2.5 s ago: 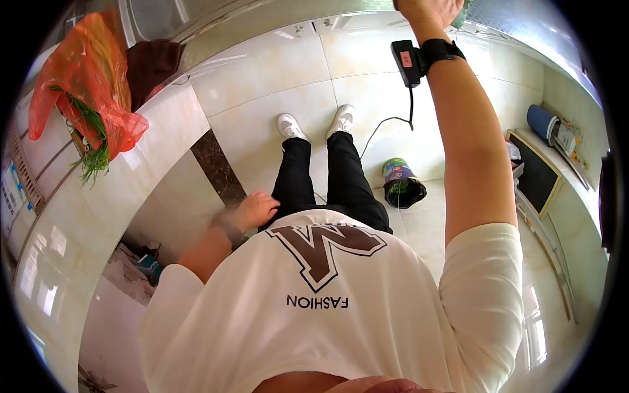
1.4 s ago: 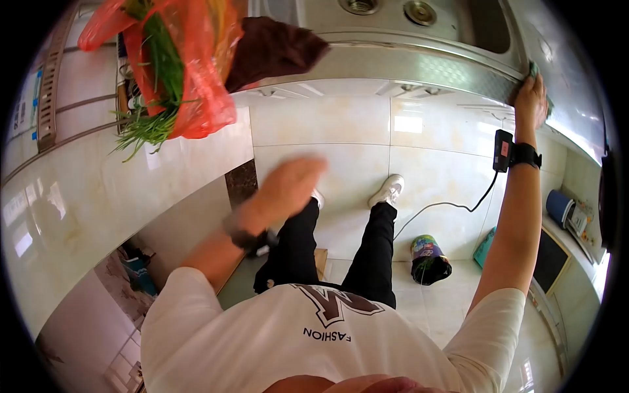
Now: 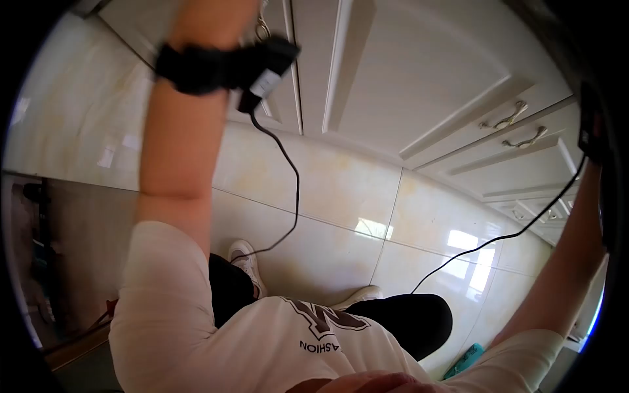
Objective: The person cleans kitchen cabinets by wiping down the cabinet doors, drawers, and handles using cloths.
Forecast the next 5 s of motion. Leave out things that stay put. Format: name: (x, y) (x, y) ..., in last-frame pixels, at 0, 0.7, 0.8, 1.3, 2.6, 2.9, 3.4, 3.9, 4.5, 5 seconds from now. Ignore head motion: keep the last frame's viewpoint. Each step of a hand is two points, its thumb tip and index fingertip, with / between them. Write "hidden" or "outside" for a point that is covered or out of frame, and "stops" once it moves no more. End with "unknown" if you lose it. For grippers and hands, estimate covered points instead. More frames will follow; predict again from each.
dark brown cloth: hidden outside outside outside (162, 40) (151, 36) (203, 104) (239, 116) (182, 32) (214, 104)

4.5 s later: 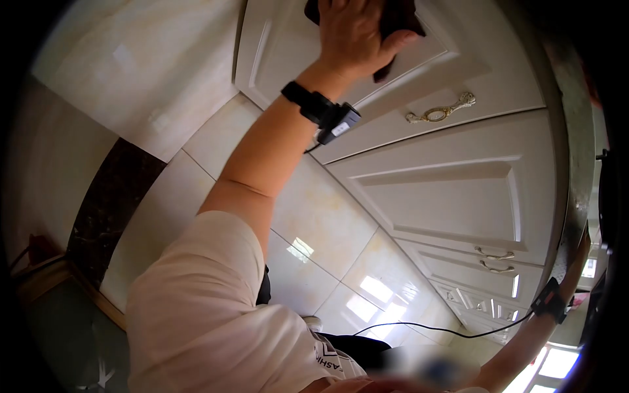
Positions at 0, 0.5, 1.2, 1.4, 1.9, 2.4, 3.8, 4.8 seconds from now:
dark brown cloth: (378, 22) (268, 84) (424, 48) (372, 91) (380, 82) (357, 144) (306, 141) (278, 108)
green cloth: hidden hidden hidden hidden hidden (439, 193) (531, 173) (529, 177)
left hand: (416, 35)/outside (287, 91)/(264, 74) (458, 76)/(437, 32) (388, 117)/(383, 98) (404, 116)/(398, 96) (374, 163)/(372, 149) (297, 134)/(302, 131) (278, 102)/(264, 100)
right hand: (581, 233)/(582, 224) (582, 241)/(584, 232) (581, 217)/(578, 206) (580, 217)/(579, 205) (586, 233)/(584, 227) (411, 204)/(418, 182) (529, 179)/(544, 169) (527, 183)/(542, 169)

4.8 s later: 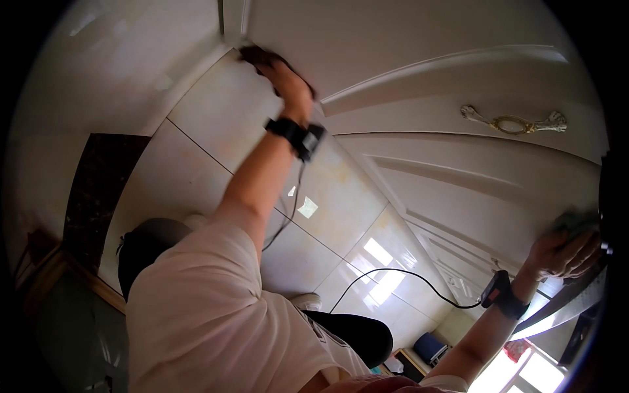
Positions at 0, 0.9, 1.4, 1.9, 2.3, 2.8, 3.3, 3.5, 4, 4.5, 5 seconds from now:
dark brown cloth: (275, 67) (258, 36) outside (455, 149) (571, 179) (486, 134) (480, 133) (478, 129) (485, 144) (485, 145) (488, 148)
green cloth: (576, 226) (580, 233) (582, 237) (539, 239) (512, 251) (557, 262) (555, 257) (554, 289) (483, 241) (518, 258) (523, 284)
left hand: (275, 59)/(258, 58) (256, 26)/(258, 27) unknown
right hand: (572, 232)/(591, 224) (571, 232)/(592, 223) (571, 234)/(592, 223) (520, 227)/(543, 225) (498, 243)/(517, 243) (549, 240)/(573, 249) (538, 247)/(563, 249) (553, 274)/(561, 287) (474, 227)/(495, 241) (508, 239)/(532, 253) (522, 276)/(535, 287)

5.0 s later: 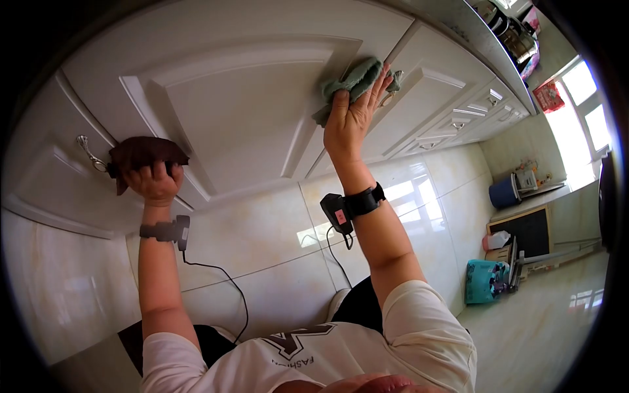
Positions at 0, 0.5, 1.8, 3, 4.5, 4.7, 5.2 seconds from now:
dark brown cloth: (146, 157) (146, 155) (147, 156) (148, 155) (151, 154) (161, 158) (169, 120)
green cloth: (358, 86) (352, 95) (306, 131) (294, 134) (222, 189) (295, 140) (271, 53)
left hand: (174, 160)/(156, 145) (173, 159)/(158, 146) (174, 159)/(158, 144) (177, 158)/(161, 147) (181, 161)/(167, 154) (194, 162)/(182, 154) (224, 129)/(194, 108)
right hand: (341, 88)/(376, 61) (341, 100)/(369, 80) (275, 134)/(320, 125) (282, 145)/(316, 128) (253, 175)/(224, 168) (330, 126)/(295, 115) (239, 93)/(257, 49)

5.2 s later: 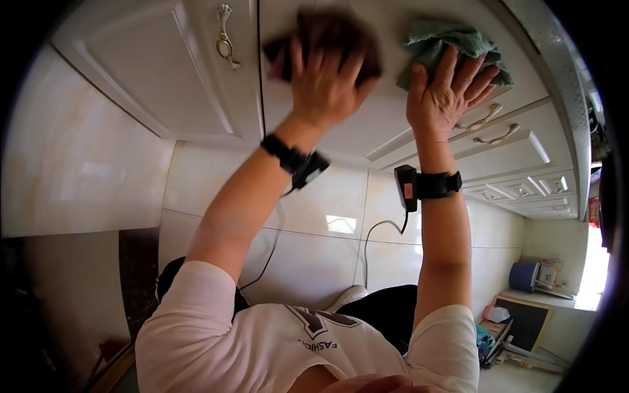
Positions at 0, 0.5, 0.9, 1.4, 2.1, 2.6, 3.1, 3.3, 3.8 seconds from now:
dark brown cloth: (322, 45) (311, 119) outside (347, 17) (297, 123) (252, 143) (253, 137) (238, 140) (190, 120)
green cloth: (454, 52) (364, 121) (474, 33) (480, 93) (442, 90) (444, 45) (451, 47) (451, 52) (454, 52)
left hand: (372, 84)/(357, 50) (334, 137)/(337, 128) (405, 46)/(412, 25) (380, 54)/(367, 16) (314, 135)/(316, 121) (242, 143)/(241, 141) (249, 140)/(257, 138) (226, 145)/(237, 136) (186, 109)/(177, 121)
right hand: (409, 64)/(444, 40) (361, 135)/(359, 121) (430, 42)/(467, 27) (430, 83)/(475, 84) (402, 105)/(440, 82) (415, 64)/(458, 34) (422, 67)/(460, 42) (423, 67)/(457, 45) (421, 68)/(455, 44)

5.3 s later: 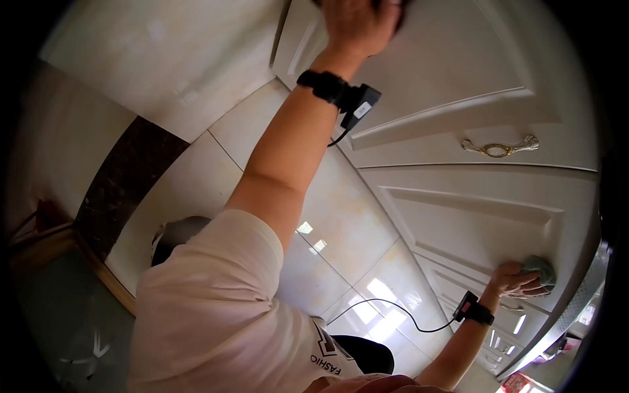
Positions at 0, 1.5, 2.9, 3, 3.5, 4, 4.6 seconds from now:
dark brown cloth: (369, 6) (498, 248) (519, 249) (519, 246) (519, 242) (518, 238) (515, 231)
green cloth: (537, 273) (495, 275) (496, 298) (518, 308) (512, 302) (501, 296) (540, 275)
left hand: (402, 2)/outside (490, 261)/(507, 243) (509, 254)/(532, 245) (508, 253)/(531, 244) (507, 249)/(529, 246) (506, 247)/(528, 243) (504, 244)/(522, 236)
right hand: (521, 262)/(541, 270) (489, 268)/(498, 278) (495, 299)/(502, 296) (516, 313)/(520, 304) (508, 296)/(514, 299) (495, 290)/(505, 295) (516, 274)/(537, 267)

